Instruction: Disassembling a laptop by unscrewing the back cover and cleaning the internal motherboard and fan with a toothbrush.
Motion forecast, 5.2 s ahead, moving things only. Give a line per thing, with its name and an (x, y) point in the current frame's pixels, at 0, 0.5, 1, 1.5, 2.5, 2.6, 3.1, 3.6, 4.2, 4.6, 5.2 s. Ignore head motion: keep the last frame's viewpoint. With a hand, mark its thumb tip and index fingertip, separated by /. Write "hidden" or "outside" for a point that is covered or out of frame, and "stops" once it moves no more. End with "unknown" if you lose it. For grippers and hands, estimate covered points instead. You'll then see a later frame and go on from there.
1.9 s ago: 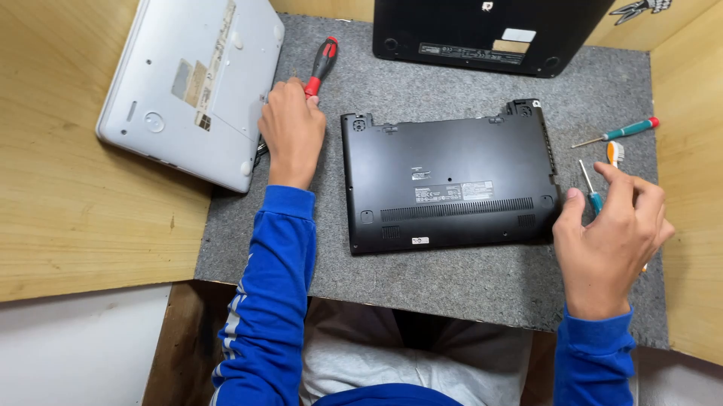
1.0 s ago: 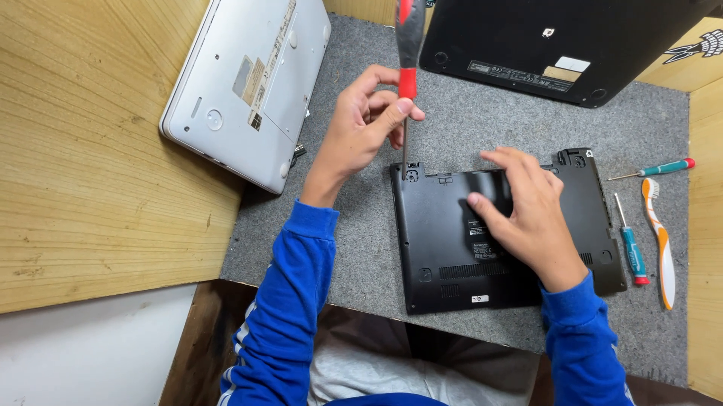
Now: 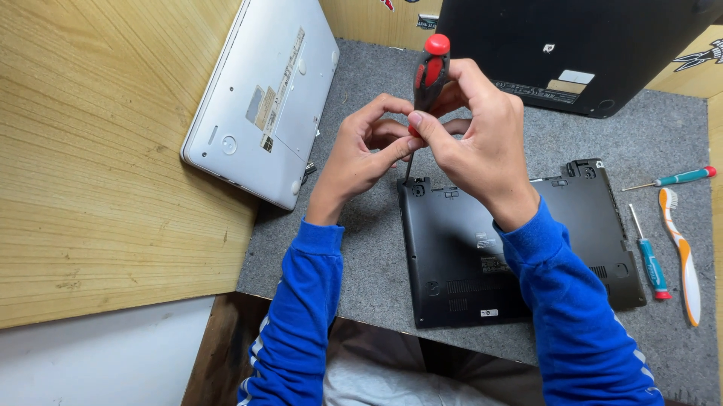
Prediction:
red and black screwdriver: (423, 106) (420, 114) (412, 131) (425, 130) (418, 131) (414, 127) (407, 125) (417, 123) (420, 131) (455, 106) (430, 121)
left hand: (422, 140)/(414, 120) (418, 146)/(411, 125) (416, 171)/(415, 170) (423, 172)/(400, 172) (425, 170)/(392, 169) (424, 167)/(389, 163) (421, 160)/(417, 155) (420, 163)/(430, 160) (420, 164)/(401, 164) (425, 158)/(432, 145) (419, 168)/(422, 169)
right hand: (416, 117)/(423, 85) (416, 122)/(423, 94) (412, 144)/(408, 122) (408, 145)/(405, 135) (396, 147)/(401, 128) (398, 141)/(403, 121) (393, 154)/(407, 121) (420, 136)/(401, 99) (400, 149)/(395, 101) (426, 120)/(441, 92) (408, 134)/(419, 109)

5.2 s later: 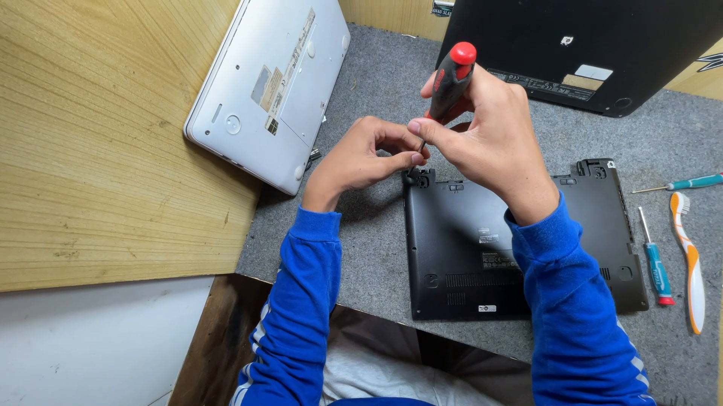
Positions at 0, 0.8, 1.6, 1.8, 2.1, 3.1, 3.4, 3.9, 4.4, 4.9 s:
red and black screwdriver: (438, 111) (431, 119) (428, 121) (427, 121) (430, 119) (427, 110) (428, 107) (426, 105) (424, 114) (421, 113)
left hand: (424, 159)/(427, 160) (418, 158)/(414, 167) (417, 159)/(408, 169) (417, 157)/(413, 164) (418, 154)/(412, 166) (458, 97)/(422, 73) (422, 105)/(465, 58) (454, 114)/(433, 78) (464, 119)/(430, 42) (460, 122)/(418, 92)
right hand: (415, 123)/(427, 97) (404, 124)/(441, 94) (404, 130)/(435, 112) (402, 130)/(433, 111) (405, 129)/(437, 107) (419, 119)/(414, 112) (407, 126)/(397, 124) (409, 132)/(408, 124) (412, 140)/(406, 125) (426, 128)/(417, 133)

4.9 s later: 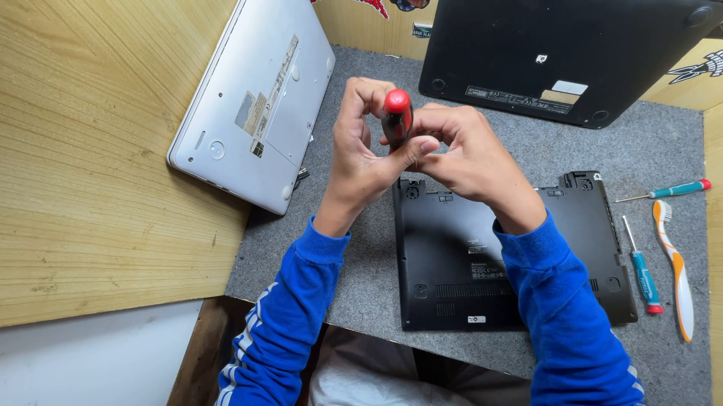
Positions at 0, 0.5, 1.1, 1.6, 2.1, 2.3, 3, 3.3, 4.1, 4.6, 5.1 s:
red and black screwdriver: (398, 134) (400, 125) (406, 125) (402, 121) (414, 126) (405, 132) (401, 124) (409, 133) (414, 122) (463, 90) (542, 60)
left hand: (434, 142)/(393, 114) (420, 132)/(411, 87) (404, 125)/(417, 88) (391, 120)/(381, 94) (416, 130)/(416, 82) (432, 138)/(390, 122) (401, 124)/(424, 78) (436, 145)/(402, 107) (399, 123)/(409, 78) (401, 153)/(417, 128) (421, 143)/(417, 153)
right hand: (404, 147)/(396, 152) (393, 145)/(387, 143) (389, 156)/(395, 100) (395, 140)/(384, 131) (402, 151)/(384, 132) (392, 162)/(389, 146) (387, 147)/(387, 134) (390, 155)/(396, 145) (396, 140)/(385, 117) (452, 100)/(448, 73) (534, 61)/(533, 39)

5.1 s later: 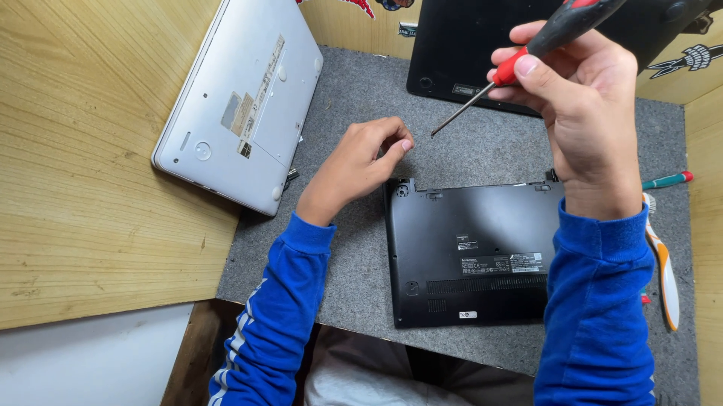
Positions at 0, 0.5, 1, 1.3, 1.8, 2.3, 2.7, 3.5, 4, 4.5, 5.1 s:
red and black screwdriver: (522, 59) (517, 63) (668, 158) (633, 182) (609, 181) (594, 170) (652, 156) (620, 214) (600, 226) stops
black Lenovo laptop without battery: (497, 248) (499, 249) (495, 248) (499, 250) (474, 212) (470, 210) (478, 212) (486, 201) (487, 200) (490, 196) (479, 194)
left hand: (409, 143)/(405, 152) (418, 142)/(411, 150) (363, 166)/(334, 154) (431, 186)/(395, 179) (440, 154)/(413, 136) (459, 187)/(454, 150) (457, 288)/(499, 207) (480, 275)/(506, 205) (482, 270)/(507, 220) (491, 261)/(496, 231) (481, 256)/(485, 226)
right hand: (514, 59)/(513, 38) (510, 60)/(508, 41) (667, 144)/(647, 149) (628, 174)/(612, 191) (602, 164)/(588, 174) (588, 165)/(592, 172) (630, 141)/(653, 142) (605, 207)/(618, 200) (607, 268)/(611, 258) (566, 278)/(605, 264) (568, 277)/(584, 273)

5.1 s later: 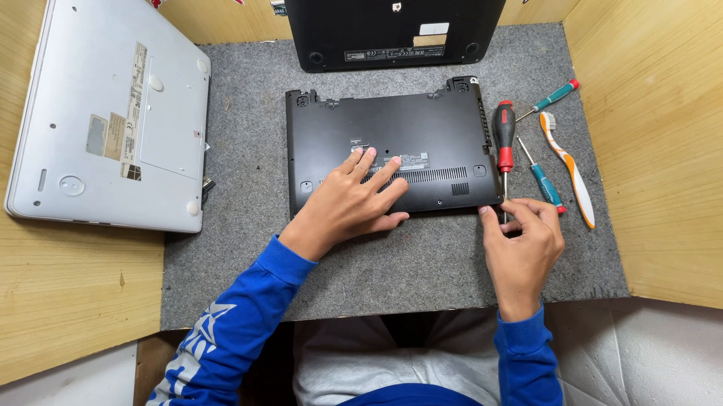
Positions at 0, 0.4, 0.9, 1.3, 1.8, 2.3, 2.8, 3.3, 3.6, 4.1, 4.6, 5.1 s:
red and black screwdriver: (505, 155) (504, 153) (538, 118) (537, 129) (555, 134) (550, 134) (549, 135) (556, 137) (557, 140) (557, 136) (534, 127) (539, 129)
black Lenovo laptop without battery: (389, 152) (389, 153) (388, 155) (400, 140) (399, 137) (397, 142) (396, 143) (399, 144) (399, 143) (399, 144) (401, 149) (395, 151)
left hand: (407, 212)/(402, 182) (346, 135)/(337, 117) (320, 97)/(290, 80) (309, 55)/(280, 67) (242, 53)/(250, 46) (274, 58)/(290, 60) (272, 60)/(288, 62) (260, 62)/(276, 68) (256, 63)/(271, 64) (246, 68)/(272, 63) (226, 76)/(261, 56) (205, 82)/(244, 67)
right hand: (491, 208)/(503, 200) (503, 164)/(515, 155) (537, 118)/(538, 123) (551, 119)/(534, 125) (573, 127)/(555, 135) (566, 126)/(546, 133) (566, 126)/(544, 135) (574, 133)/(551, 140) (575, 136)/(551, 143) (573, 135)/(552, 137) (541, 118)/(525, 120) (546, 122)/(529, 123)

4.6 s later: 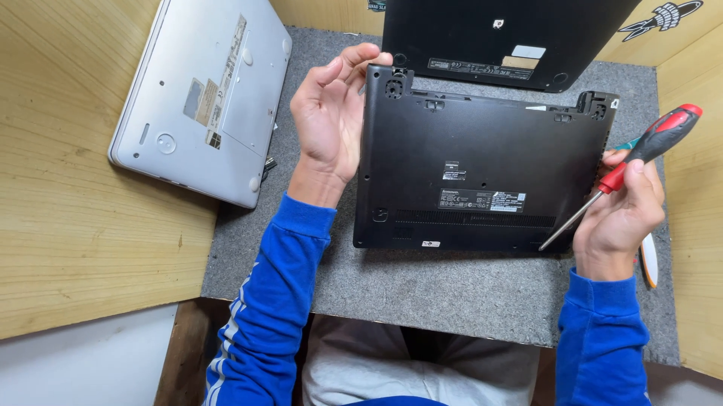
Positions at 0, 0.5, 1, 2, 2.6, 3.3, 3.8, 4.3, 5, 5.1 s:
red and black screwdriver: (621, 173) (631, 176) (636, 179) (439, 91) (386, 118) (361, 117) (373, 118) (385, 111) (544, 108) (559, 116)
black Lenovo laptop without battery: (483, 169) (482, 171) (484, 173) (459, 184) (459, 184) (459, 184) (459, 184) (459, 184) (462, 179) (464, 178)
left hand: (336, 65)/(372, 52) (327, 70)/(366, 62) (333, 79)/(365, 69) (290, 53)/(292, 49) (373, 86)/(395, 77) (356, 105)/(377, 76) (411, 111)/(386, 87) (414, 103)/(378, 85) (415, 119)/(408, 119) (429, 140)/(424, 130)
right hand: (634, 166)/(613, 163) (643, 171)/(621, 169) (651, 171)/(628, 166) (427, 88)/(442, 73) (371, 125)/(384, 101) (354, 137)/(361, 119) (358, 141)/(360, 111) (370, 129)/(376, 106) (527, 106)/(539, 93) (542, 116)/(553, 104)

